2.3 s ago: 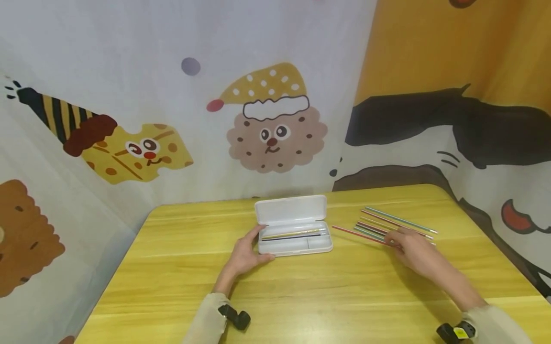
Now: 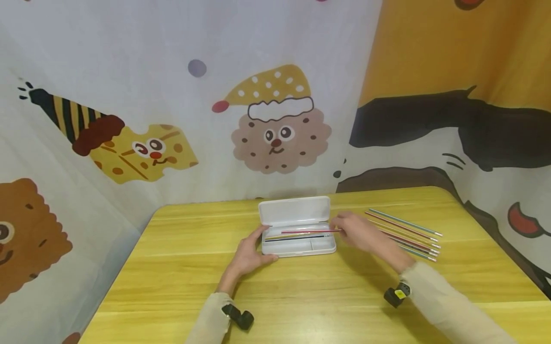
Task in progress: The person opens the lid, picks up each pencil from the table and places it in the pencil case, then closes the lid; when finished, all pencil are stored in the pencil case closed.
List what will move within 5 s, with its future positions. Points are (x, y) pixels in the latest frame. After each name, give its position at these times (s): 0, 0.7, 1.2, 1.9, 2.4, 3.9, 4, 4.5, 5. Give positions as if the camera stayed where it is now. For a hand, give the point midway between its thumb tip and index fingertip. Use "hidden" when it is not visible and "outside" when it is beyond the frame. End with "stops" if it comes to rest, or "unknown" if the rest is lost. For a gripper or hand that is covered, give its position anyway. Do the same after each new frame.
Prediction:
red pencil: (313, 231) (302, 233) (298, 234) stops
right hand: (339, 231) (330, 232) (325, 233) (321, 233) (318, 232) (421, 258) (422, 258) (421, 260) (420, 262)

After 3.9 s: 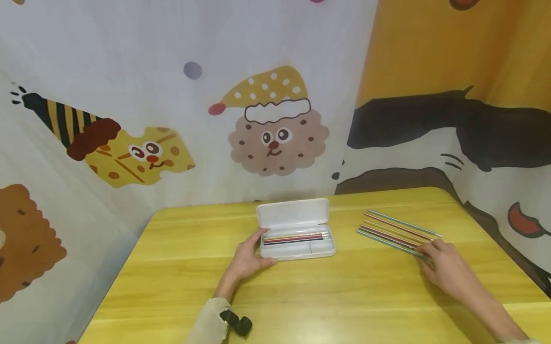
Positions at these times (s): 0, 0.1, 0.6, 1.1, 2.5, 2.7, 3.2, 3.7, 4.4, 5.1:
teal pencil: (393, 247) (393, 246) (392, 246) (391, 245) (391, 245) (389, 244) (378, 240) (360, 235) (338, 232) (319, 230)
right hand: (422, 260) (423, 259) (421, 262) (420, 263) (418, 257) (417, 255) (406, 251) (388, 243) (365, 235) (348, 231)

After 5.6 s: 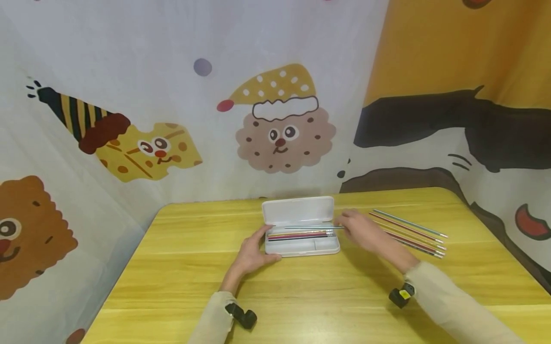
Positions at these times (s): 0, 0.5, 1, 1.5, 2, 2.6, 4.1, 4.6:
teal pencil: (313, 227) (305, 229) (301, 229) stops
right hand: (342, 226) (335, 227) (330, 228) (325, 228) (323, 229) (331, 223) (426, 254) (424, 253)

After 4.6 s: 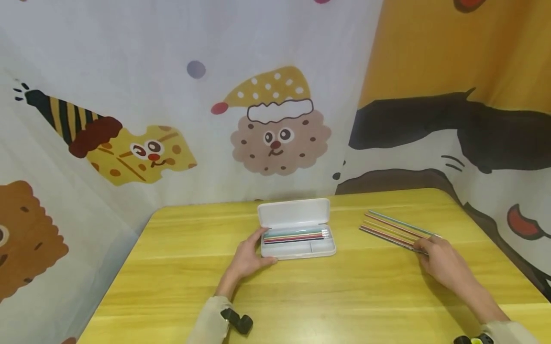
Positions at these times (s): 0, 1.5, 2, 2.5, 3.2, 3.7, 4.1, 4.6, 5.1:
dark navy pencil: (393, 242) (378, 237) (355, 233) (335, 232) (309, 233) (299, 234) (295, 236) stops
right hand: (419, 254) (406, 248) (383, 241) (363, 236) (342, 234) (331, 234) (326, 235) (319, 236) (318, 236)

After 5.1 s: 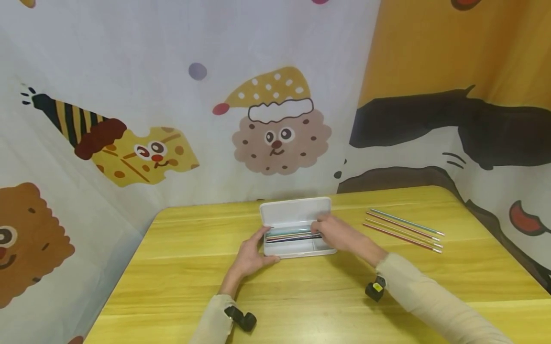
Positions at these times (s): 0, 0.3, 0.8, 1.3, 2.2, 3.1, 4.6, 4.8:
red striped pencil: (401, 238) (401, 238) (401, 238) (401, 238) (399, 236) (396, 237) (361, 233) (352, 231)
right hand: (320, 235) (319, 236) (351, 227) (406, 242) (422, 248) (420, 246) (385, 238) (378, 236)

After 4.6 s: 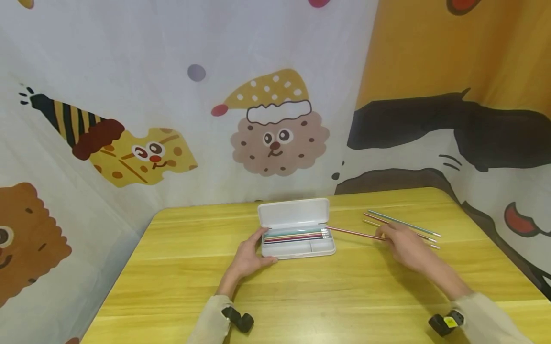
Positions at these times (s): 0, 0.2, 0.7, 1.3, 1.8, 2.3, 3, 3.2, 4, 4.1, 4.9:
red striped pencil: (358, 234) (350, 233) (327, 232) (312, 232) (302, 234) (296, 235) stops
right hand: (382, 240) (375, 238) (353, 233) (339, 231) (329, 232) (323, 232) (316, 235) (315, 235) (323, 229) (330, 227) (410, 238)

